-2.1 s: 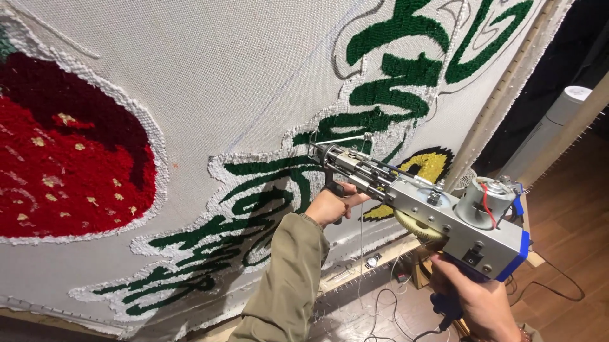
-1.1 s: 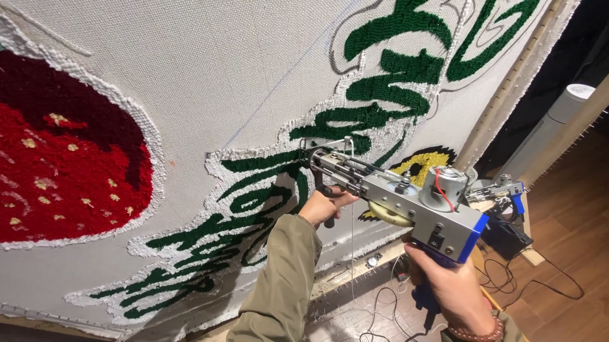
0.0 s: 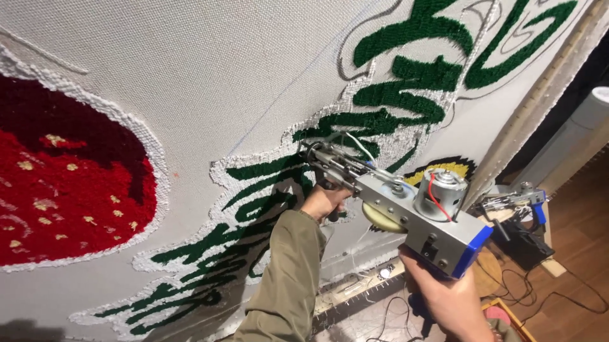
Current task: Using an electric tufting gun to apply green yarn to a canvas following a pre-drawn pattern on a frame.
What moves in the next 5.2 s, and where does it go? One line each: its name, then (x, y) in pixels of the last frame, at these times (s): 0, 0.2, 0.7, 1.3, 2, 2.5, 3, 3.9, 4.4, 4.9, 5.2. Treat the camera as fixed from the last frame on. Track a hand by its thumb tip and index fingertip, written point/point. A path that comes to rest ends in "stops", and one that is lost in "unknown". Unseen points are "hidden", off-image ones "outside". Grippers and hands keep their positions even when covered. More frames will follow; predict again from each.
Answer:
silver and blue electric tufting gun: (403, 210) (405, 210) (438, 219) (457, 235) (431, 223) (408, 216) (408, 214) (443, 227) (458, 241) (437, 229) (430, 223)
left hand: (355, 190)/(347, 197) (351, 189)/(353, 185) (370, 204)/(357, 200) (385, 219)/(377, 220) (373, 215)/(372, 219) (358, 201)/(348, 211) (356, 196)/(352, 203) (375, 210)/(363, 207) (389, 221)/(387, 220) (375, 219)/(379, 221) (376, 217)/(375, 220)
right hand: (405, 256)/(408, 238) (403, 257)/(412, 242) (446, 274)/(446, 279) (463, 288)/(467, 288) (436, 273)/(444, 277) (409, 267)/(413, 255) (405, 262)/(412, 249) (448, 282)/(457, 280) (461, 292)/(463, 299) (441, 281)/(450, 294) (433, 275)/(440, 281)

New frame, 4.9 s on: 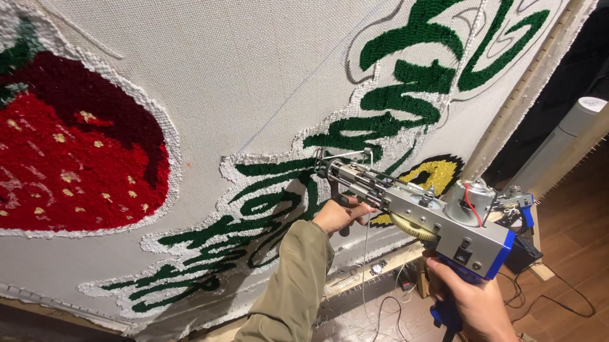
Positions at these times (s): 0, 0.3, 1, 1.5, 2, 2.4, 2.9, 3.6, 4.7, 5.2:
silver and blue electric tufting gun: (426, 215) (421, 209) (429, 214) (426, 214) (434, 214) (429, 210) (402, 208) (400, 205) (453, 225) (481, 229)
left hand: (370, 207)/(374, 210) (371, 205)/(370, 208) (378, 207)/(373, 213) (377, 208)/(372, 213) (379, 210)/(377, 212) (376, 206)/(376, 207) (354, 195)/(347, 196) (359, 184)/(354, 183) (385, 207)/(372, 200) (403, 212)/(397, 209)
right hand: (429, 260)/(437, 271) (421, 255)/(428, 260) (431, 258)/(440, 272) (430, 257)/(440, 279) (437, 259)/(448, 272) (431, 255)/(441, 268) (404, 251)/(406, 240) (403, 245)/(408, 233) (454, 269)/(456, 269) (484, 273)/(487, 271)

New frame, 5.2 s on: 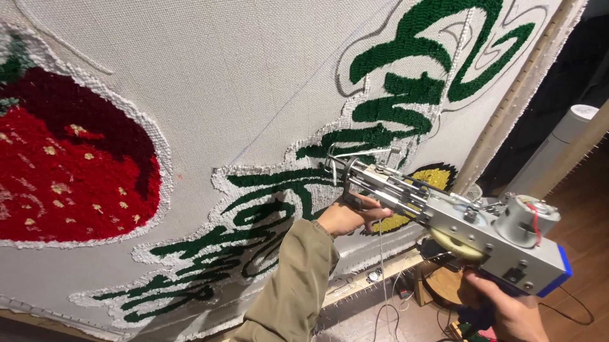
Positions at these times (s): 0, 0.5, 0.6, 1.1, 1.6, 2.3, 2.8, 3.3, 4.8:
silver and blue electric tufting gun: (466, 231) (370, 215) (342, 219) (293, 255) (286, 250) (288, 262) (291, 264) (292, 265) (302, 262)
left hand: (390, 215)/(385, 211) (324, 223)/(324, 228) (302, 229)/(302, 236) (252, 275)/(253, 294) (243, 269)/(253, 296) (244, 275)/(254, 295) (247, 277)/(253, 292) (248, 280)/(249, 295) (257, 272)/(258, 279)
right hand: (469, 274)/(472, 272) (420, 247)/(411, 218) (401, 250)/(381, 217) (304, 165)/(305, 157) (302, 159)/(301, 157) (307, 159)/(308, 159) (315, 159)/(315, 158) (307, 158)/(309, 156) (317, 175)/(326, 176)

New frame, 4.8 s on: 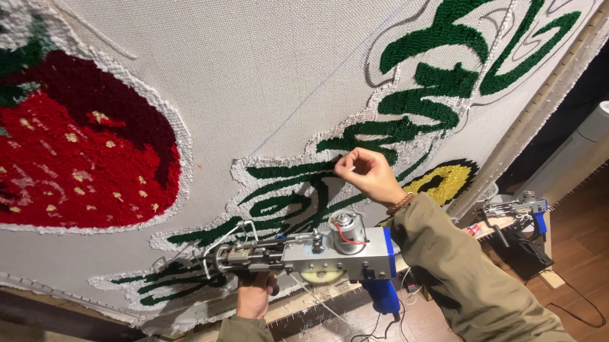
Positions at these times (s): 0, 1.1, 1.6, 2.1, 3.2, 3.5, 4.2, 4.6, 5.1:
silver and blue electric tufting gun: (314, 256) (385, 219) (439, 226) (460, 232) (466, 232) (453, 227) (437, 215) (421, 209) (406, 209)
left hand: (268, 265)/(269, 272) (327, 233)/(329, 233) (368, 232)/(366, 228) (390, 236)/(384, 230) (392, 221)/(388, 217) (368, 218)/(377, 203) (364, 209)/(368, 195) (355, 213)/(356, 189) (356, 186)/(346, 199)
right hand: (335, 171)/(345, 172) (504, 246)/(424, 247) (477, 258)/(476, 246) (494, 270)/(497, 258) (483, 277)/(486, 282) (466, 277)/(466, 286) (448, 264)/(451, 249) (430, 253)/(440, 234) (406, 253)/(409, 241)

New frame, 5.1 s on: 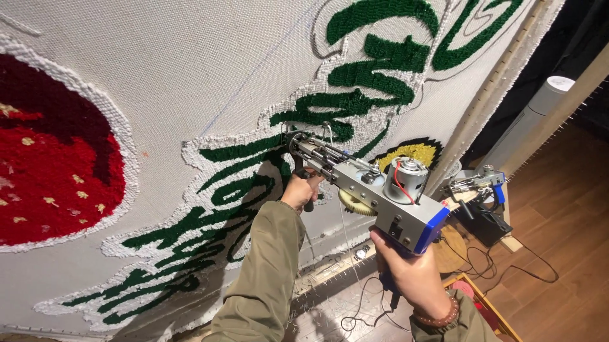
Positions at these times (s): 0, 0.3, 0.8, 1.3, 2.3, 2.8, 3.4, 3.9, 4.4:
silver and blue electric tufting gun: (373, 194) (374, 194) (379, 186) (414, 194) (404, 194) (394, 189) (374, 184) (380, 183) (409, 197)
left hand: (324, 176)/(316, 188) (330, 170)/(318, 191) (326, 164)/(327, 160) (351, 183)/(333, 181) (354, 196)/(355, 195) (349, 188)/(343, 191) (333, 172)/(319, 189) (335, 168)/(325, 175) (350, 186)/(335, 183)
right hand: (373, 238)/(377, 226) (372, 239)/(378, 234) (375, 229)/(384, 220) (419, 248)/(421, 252) (411, 246)/(415, 249) (400, 239)/(405, 237) (375, 228)/(377, 218) (378, 226)/(383, 215) (413, 246)/(417, 255)

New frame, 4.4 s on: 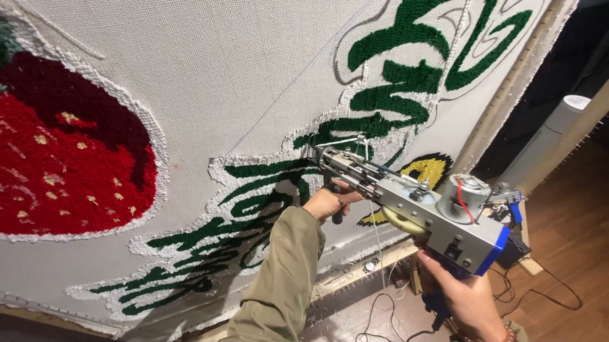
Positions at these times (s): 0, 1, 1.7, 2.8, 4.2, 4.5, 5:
silver and blue electric tufting gun: (419, 208) (409, 209) (385, 201) (406, 200) (445, 216) (444, 220) (421, 218)
left hand: (361, 196)/(346, 192) (364, 205)/(365, 207) (346, 187)/(334, 197) (354, 186)/(353, 200) (305, 150)/(304, 148) (319, 179)/(321, 173) (367, 211)/(351, 210)
right hand: (421, 256)/(425, 265) (417, 256)/(421, 254) (386, 242)/(393, 230) (407, 243)/(413, 241) (448, 263)/(453, 266) (445, 265)/(451, 266) (426, 265)/(434, 291)

